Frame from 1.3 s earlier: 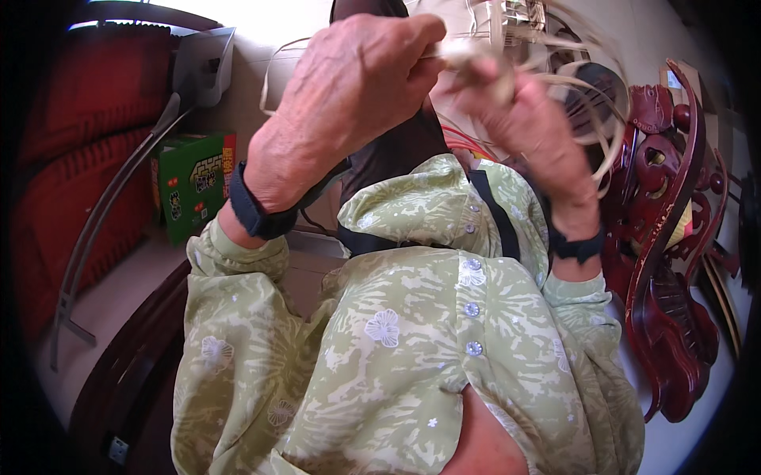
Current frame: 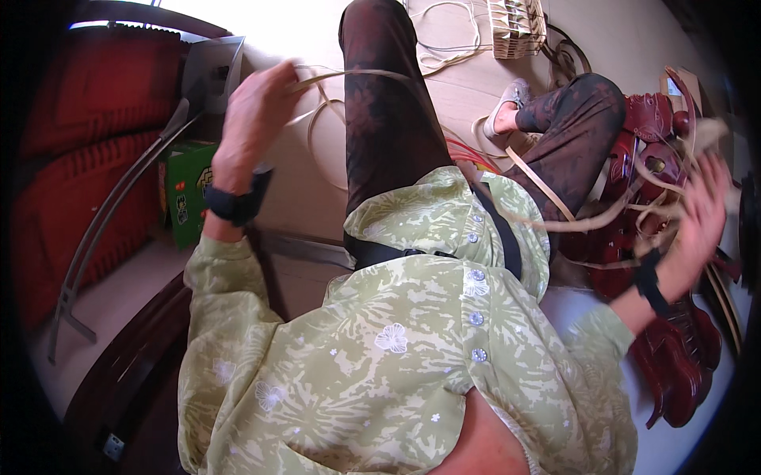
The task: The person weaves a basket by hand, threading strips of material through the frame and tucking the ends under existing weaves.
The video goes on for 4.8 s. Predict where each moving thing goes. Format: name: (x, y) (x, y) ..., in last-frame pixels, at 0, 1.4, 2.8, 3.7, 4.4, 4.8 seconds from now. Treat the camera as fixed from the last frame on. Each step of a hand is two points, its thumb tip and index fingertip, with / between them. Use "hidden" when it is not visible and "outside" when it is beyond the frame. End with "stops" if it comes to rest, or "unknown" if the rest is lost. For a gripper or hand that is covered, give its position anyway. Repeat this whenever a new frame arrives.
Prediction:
partly woven wire-frame basket: (517, 26) (517, 26) (517, 26) (513, 14) (545, 6) (507, 44)
long tan weaving strip: (386, 75) (480, 82) (613, 215) (596, 204) (556, 214) (581, 224)
bundle of loose tan strips: (666, 196) (673, 210) (576, 185) (567, 179) stops
left hand: (307, 82)/(292, 80) (335, 64)/(320, 63) (466, 23)/(460, 32) outside/(499, 7) outside outside
right hand: (720, 184)/(711, 165) (719, 244)/(716, 230) (595, 213)/(586, 224) (581, 205)/(581, 203) (610, 208)/(607, 207) (667, 239)/(660, 228)

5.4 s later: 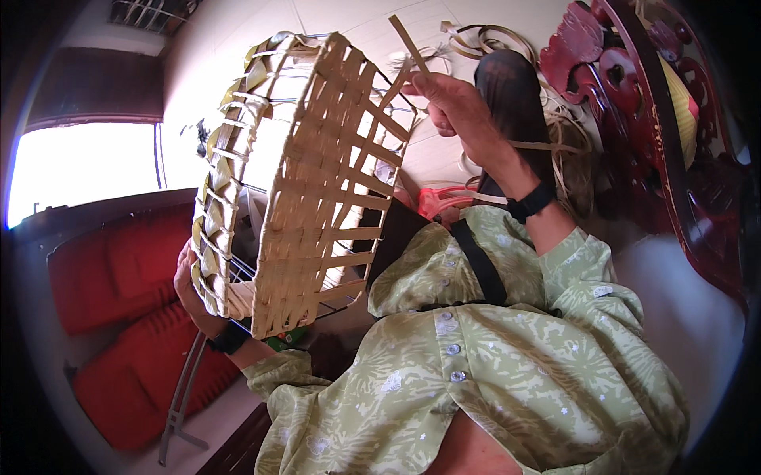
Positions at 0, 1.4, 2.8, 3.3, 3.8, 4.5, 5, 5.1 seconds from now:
partly woven wire-frame basket: (303, 184) (394, 137) (362, 178) (346, 146) (382, 55) (379, 139) (372, 143) (371, 135)
long tan weaving strip: (523, 145) (221, 29) (497, 129) (497, 210) (477, 222) (382, 154) (358, 112) (366, 250)
left hand: (183, 257)/(197, 235) (377, 217)/(383, 200) (224, 216)/(233, 207) (232, 252)/(243, 245) (266, 215)/(287, 201) (288, 183)/(286, 157) (335, 147)/(340, 109) (346, 142)/(352, 112)
right hand: (420, 79)/(409, 94) outside (501, 150)/(481, 162) (448, 22)/(443, 20) unknown

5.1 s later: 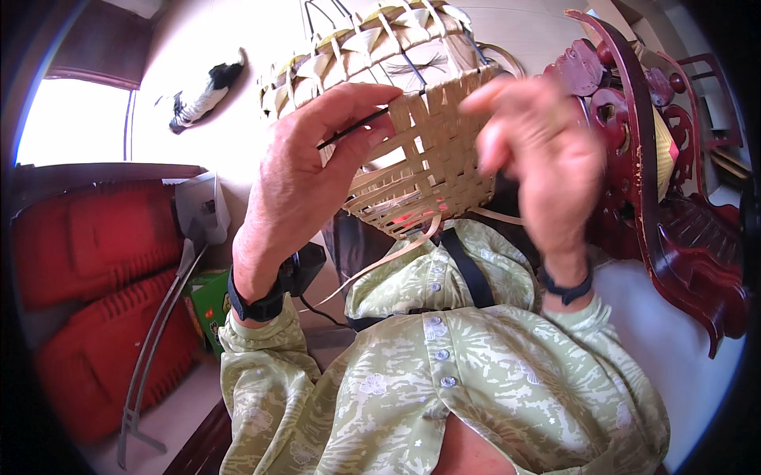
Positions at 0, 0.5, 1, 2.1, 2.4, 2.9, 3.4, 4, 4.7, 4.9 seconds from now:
partly woven wire-frame basket: (398, 128) (399, 121) (409, 124) (420, 154) (412, 138) (399, 114) (395, 120) (391, 122) (385, 118) (383, 119)
long tan weaving strip: (398, 249) (398, 159) (445, 272) (626, 89) (527, 103) (469, 44) (422, 90) (391, 47) (370, 56) (366, 59)
left hand: (378, 130)/(392, 99) (390, 128)/(401, 97) (391, 130)/(417, 108) (405, 85)/(386, 90) (399, 57)/(403, 67) (389, 44)/(399, 67) (398, 68)/(400, 81) (393, 73)/(399, 83) (386, 84)/(391, 89) (380, 86)/(387, 88)
right hand: (490, 107)/(465, 93) (411, 140)/(417, 119) (424, 210)/(409, 166) unknown

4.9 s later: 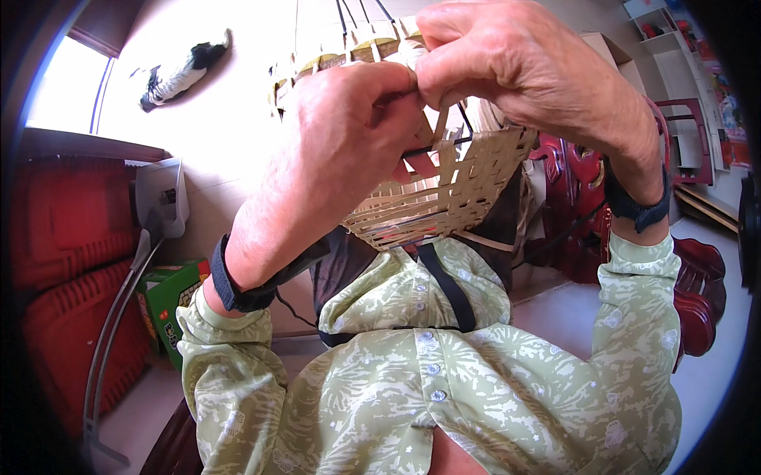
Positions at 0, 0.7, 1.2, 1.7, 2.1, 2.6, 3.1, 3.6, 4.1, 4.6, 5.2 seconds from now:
long tan weaving strip: (417, 71) (407, 73) (413, 86) (422, 86) (428, 122) (435, 133) (441, 132) (433, 95) (456, 118) (467, 134) (517, 176)
left hand: (421, 102)/(421, 105) (421, 105)/(424, 97) (430, 120)/(425, 97) (426, 125)/(421, 104) (411, 121)/(410, 119) (415, 147)/(413, 134) (437, 163)/(438, 149) (428, 160)/(435, 147) (429, 161)/(432, 149) (429, 158)/(432, 149) (438, 146)/(442, 133)
right hand: (458, 85)/(474, 84) (447, 90)/(442, 87) (459, 114)/(434, 101) (454, 106)/(438, 81) (458, 109)/(419, 96) (450, 121)/(451, 110) (455, 127)/(446, 107) (457, 75)/(444, 56) (485, 124)/(471, 91) (502, 134)/(501, 109) (543, 168)/(511, 183)

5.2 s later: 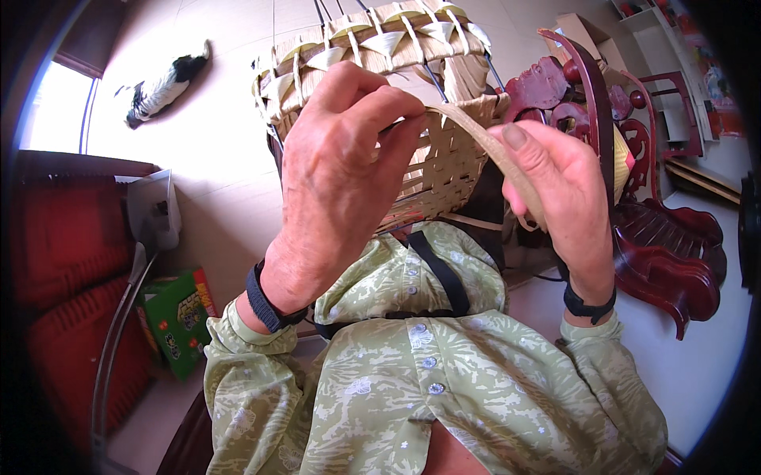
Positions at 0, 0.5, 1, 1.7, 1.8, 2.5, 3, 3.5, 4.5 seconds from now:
partly woven wire-frame basket: (392, 109) (406, 111) (411, 111) (410, 111) (410, 111) (410, 123) (408, 121) stops
long tan weaving strip: (485, 140) (469, 158) (483, 140) (474, 151) (467, 153) (492, 140) (503, 120) (502, 128) (449, 152)
left hand: (405, 121)/(408, 108) (414, 119)/(428, 110) (418, 112)/(424, 105) (419, 121)/(422, 111) (418, 121)/(423, 113) stops
right hand: (507, 127)/(483, 150) (486, 186)/(472, 202) (498, 151)/(474, 166) (493, 179)/(506, 208) (483, 184)/(500, 207) (473, 215)/(487, 185) (502, 157)/(530, 181) (554, 181)/(531, 155) (464, 175)/(442, 163)

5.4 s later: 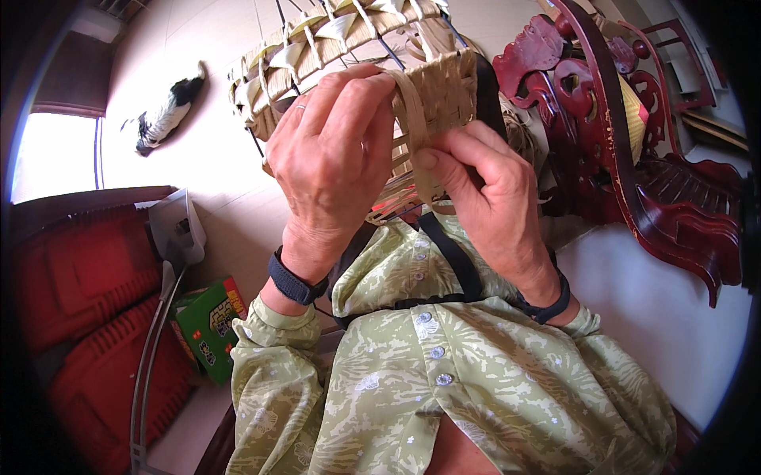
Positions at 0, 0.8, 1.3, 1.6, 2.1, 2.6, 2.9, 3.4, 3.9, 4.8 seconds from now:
long tan weaving strip: (416, 128) (411, 133) (431, 113) (435, 124) (425, 119) (418, 115) (418, 111) (410, 126) (414, 119) (441, 90)
left hand: (378, 98)/(384, 86) (377, 100)/(382, 87) (379, 99)/(384, 87) (378, 98)/(382, 88) (377, 102)/(379, 95) (376, 91)/(379, 81) (372, 96)/(381, 75) (387, 120)/(374, 102) (371, 117)/(361, 89) (383, 96)/(378, 92)
right hand: (428, 152)/(435, 139) (424, 147)/(413, 147) (420, 134)/(422, 137) (449, 111)/(417, 142) (440, 139)/(426, 156) (437, 147)/(430, 164) (437, 135)/(435, 157) (421, 148)/(420, 166) (450, 149)/(440, 170) outside

